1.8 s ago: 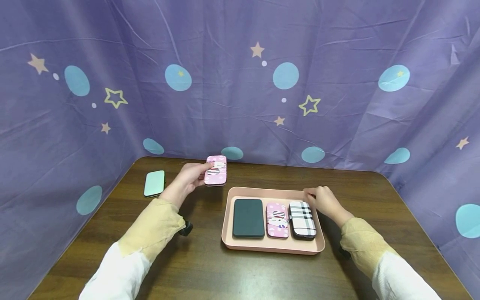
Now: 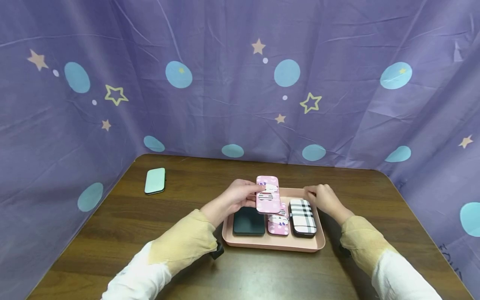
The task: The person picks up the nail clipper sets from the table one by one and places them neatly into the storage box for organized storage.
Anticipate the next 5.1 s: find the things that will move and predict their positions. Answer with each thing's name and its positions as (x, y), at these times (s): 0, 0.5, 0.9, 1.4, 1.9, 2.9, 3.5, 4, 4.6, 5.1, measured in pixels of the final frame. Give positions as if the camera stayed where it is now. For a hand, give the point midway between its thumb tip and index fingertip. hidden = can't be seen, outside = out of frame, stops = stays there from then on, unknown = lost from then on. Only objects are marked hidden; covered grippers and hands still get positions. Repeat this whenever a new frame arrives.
pink cartoon nail clipper case: (268, 194) (277, 206) (280, 211) (281, 214) stops
left hand: (259, 190) (268, 201) (271, 204) (271, 207) (271, 208) (271, 215) (268, 215) (266, 215) (259, 203) (237, 194)

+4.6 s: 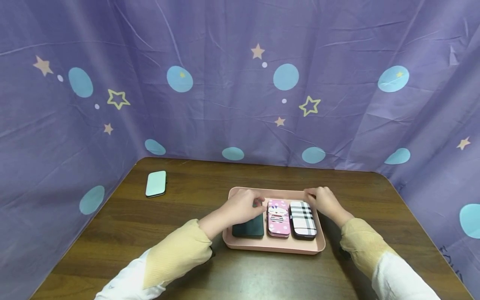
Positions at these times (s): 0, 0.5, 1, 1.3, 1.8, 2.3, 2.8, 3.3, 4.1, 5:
left hand: (260, 205) (237, 197) (211, 182) (199, 177) (183, 176) (165, 175) (147, 180) (143, 184) stops

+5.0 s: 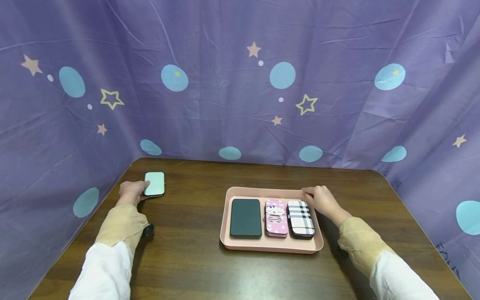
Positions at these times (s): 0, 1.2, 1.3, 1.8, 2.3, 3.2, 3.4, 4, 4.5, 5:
mint green nail clipper case: (155, 184) (173, 172) (175, 172) (184, 171) (195, 172) (212, 184) (215, 186) (227, 199) (232, 204) (240, 211)
left hand: (137, 184) (160, 172) (162, 172) (172, 171) (183, 173) (200, 182) (204, 185) (215, 196) (220, 202) (228, 207)

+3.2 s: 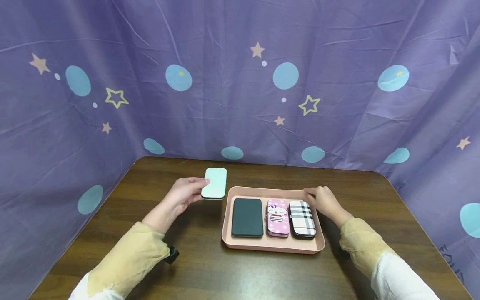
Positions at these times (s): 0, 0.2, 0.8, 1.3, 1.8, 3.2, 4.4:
mint green nail clipper case: (215, 183) (218, 185) (230, 197) (235, 203) (242, 210) (250, 213) hidden
left hand: (203, 181) (207, 184) (218, 195) (223, 201) (230, 206) (239, 210) unknown

